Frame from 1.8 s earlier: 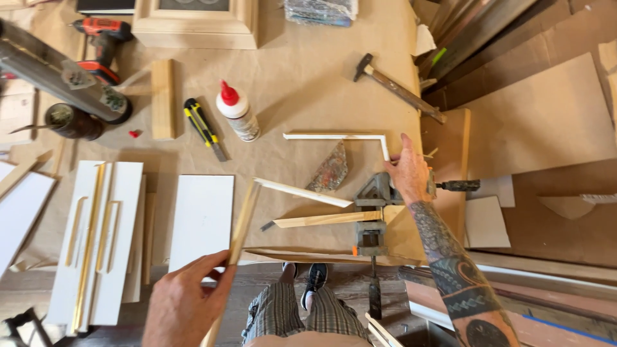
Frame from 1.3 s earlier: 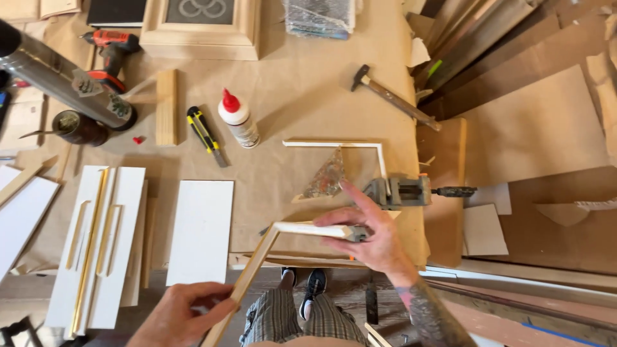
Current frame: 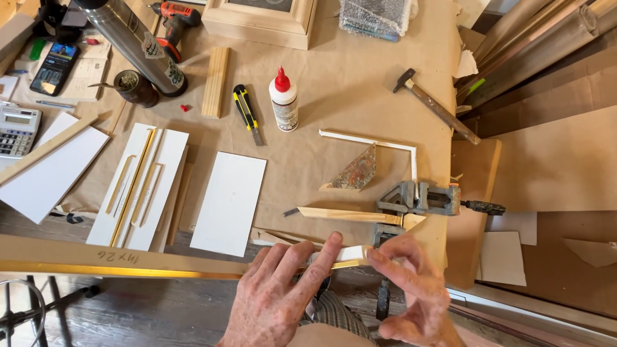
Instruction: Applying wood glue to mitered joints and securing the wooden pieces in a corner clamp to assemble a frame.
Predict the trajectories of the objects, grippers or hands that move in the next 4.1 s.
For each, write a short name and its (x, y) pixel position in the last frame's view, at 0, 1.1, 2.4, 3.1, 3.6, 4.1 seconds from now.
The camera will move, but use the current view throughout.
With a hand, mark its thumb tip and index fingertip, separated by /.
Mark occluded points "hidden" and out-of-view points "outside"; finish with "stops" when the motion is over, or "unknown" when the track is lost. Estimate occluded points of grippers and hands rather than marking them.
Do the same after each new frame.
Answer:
L-shaped wooden frame half marked 14x26: (164, 264) (139, 294) (96, 281) (95, 282) (89, 287) (84, 277)
left hand: (306, 270)/(334, 236) (316, 327)/(313, 239) (278, 303)/(271, 210) (279, 294)/(273, 216) (276, 304)/(271, 220) (273, 306)/(275, 223)
right hand: (386, 332)/(373, 258) outside/(347, 267) (319, 279)/(306, 218) (315, 294)/(303, 230) (318, 259)/(312, 238) (355, 271)/(320, 234)

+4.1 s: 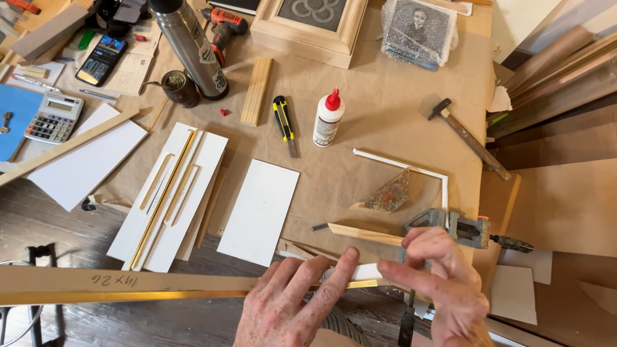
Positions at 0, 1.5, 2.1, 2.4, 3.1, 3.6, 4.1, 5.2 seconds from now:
L-shaped wooden frame half marked 14x26: (174, 286) (249, 300) (448, 299) outside outside (594, 261) (422, 213) (399, 212)
left hand: (356, 337)/(350, 249) (350, 272)/(363, 247) (394, 296)/(413, 273) (448, 340)/(472, 327) outside (385, 219)/(390, 217) (350, 184)/(346, 172) (334, 197)/(328, 188)
right hand: (443, 312)/(389, 264) outside/(399, 273) unknown

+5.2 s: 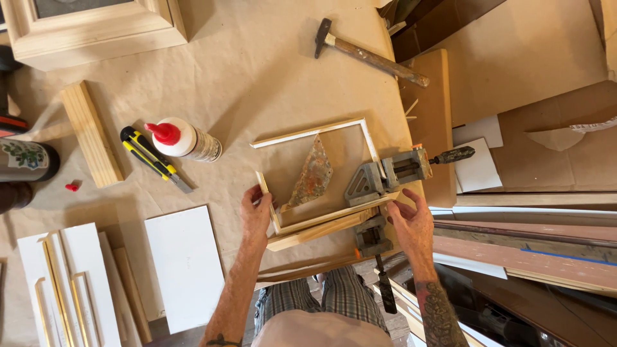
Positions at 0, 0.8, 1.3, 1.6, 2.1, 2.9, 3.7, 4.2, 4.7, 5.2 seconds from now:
L-shaped wooden frame half marked 14x26: (330, 216) (358, 203) (358, 203) (358, 203) (358, 203) (342, 213) (343, 214) (351, 211) (358, 203) (355, 195)
paint-stained triangular metal plate: (312, 176) (340, 165) (370, 173) (368, 175) (369, 173) (367, 187) (370, 181) (370, 181) (370, 181) (370, 176)
pine strip with mitered ends: (320, 229) (320, 229) (320, 229) (320, 229) (320, 229) (329, 224) (325, 226) (345, 222) (365, 213) (361, 212)
left hand: (270, 195)/(260, 186) (323, 178)/(321, 156) (355, 182)/(351, 161) (353, 182)/(351, 162) (359, 177)/(356, 159) (311, 236)/(322, 221) (312, 235)/(318, 225) (337, 232)/(343, 229) (373, 219)/(378, 216) (371, 219)/(380, 211)
right hand: (389, 204)/(406, 191) (373, 139)/(381, 118) (376, 150)/(375, 125) (375, 146)/(374, 125) (379, 152)/(377, 125) (386, 196)/(346, 176) (417, 170)/(404, 143) (403, 210)/(403, 181) (393, 209)/(399, 187) (376, 305)/(392, 290)

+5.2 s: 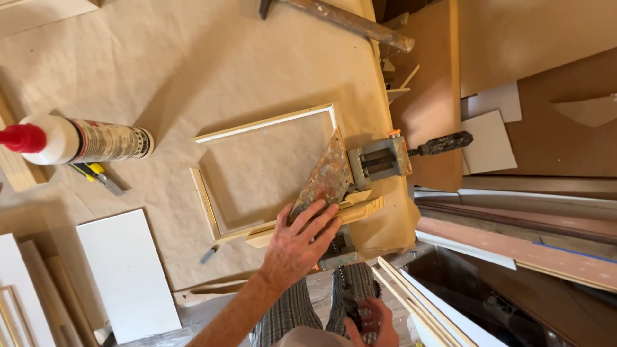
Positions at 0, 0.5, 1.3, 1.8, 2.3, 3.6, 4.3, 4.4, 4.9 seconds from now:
left hand: (329, 229)/(337, 221) (330, 228)/(337, 221) (329, 229)/(334, 221) (261, 227)/(277, 219) (260, 231)/(272, 221) (328, 226)/(334, 215) stops
right hand: (346, 317)/(368, 298) (344, 318)/(362, 299) (343, 219)/(333, 200) (342, 220)/(334, 202) (343, 215)/(332, 202) (346, 324)/(366, 299) (361, 309)/(346, 308) (356, 302)/(337, 310) (363, 304)/(339, 303)

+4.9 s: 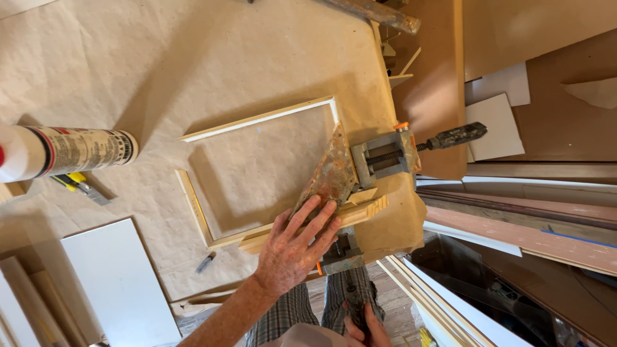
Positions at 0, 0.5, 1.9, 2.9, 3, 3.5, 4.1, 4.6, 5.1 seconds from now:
L-shaped wooden frame half with white inner edge: (274, 115) (274, 115) (278, 123) (282, 134) stops
black clamp screw handle: (357, 312) (359, 298) (359, 311) stops
left hand: (334, 231)/(339, 221) (336, 230)/(340, 219) (354, 217)/(357, 190) (354, 217)/(363, 185) (354, 217)/(364, 187) (358, 222)/(357, 197) stops
right hand: (370, 304)/(345, 303) (335, 288)/(353, 312) (341, 114)/(330, 103) (354, 125)/(329, 114) (353, 126)/(328, 114) (463, 153)/(463, 133) (462, 154)/(457, 129) (459, 151)/(459, 128) (454, 156)/(452, 128)

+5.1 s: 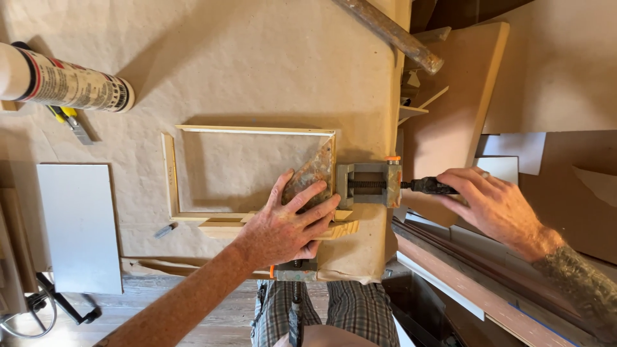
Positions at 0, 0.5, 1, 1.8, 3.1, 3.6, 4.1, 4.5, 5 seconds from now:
black clamp screw handle: (295, 325) (295, 325) (295, 325) (295, 325) (297, 310) (297, 313) (294, 314) hidden hidden
left hand: (320, 234)/(327, 212) (320, 233)/(328, 211) (317, 233)/(329, 211) (318, 231)/(329, 211) (324, 241)/(327, 208) (322, 236)/(327, 206) (326, 234)/(330, 207) (321, 233)/(330, 206) (253, 201)/(265, 181)
right hand: (437, 200)/(443, 173) (437, 175)/(448, 185) (418, 201)/(441, 204) (418, 184)/(429, 180) (281, 297)/(289, 329) (293, 308)/(301, 297) (301, 306)/(286, 314) (281, 264)/(338, 255) (291, 248)/(333, 231)

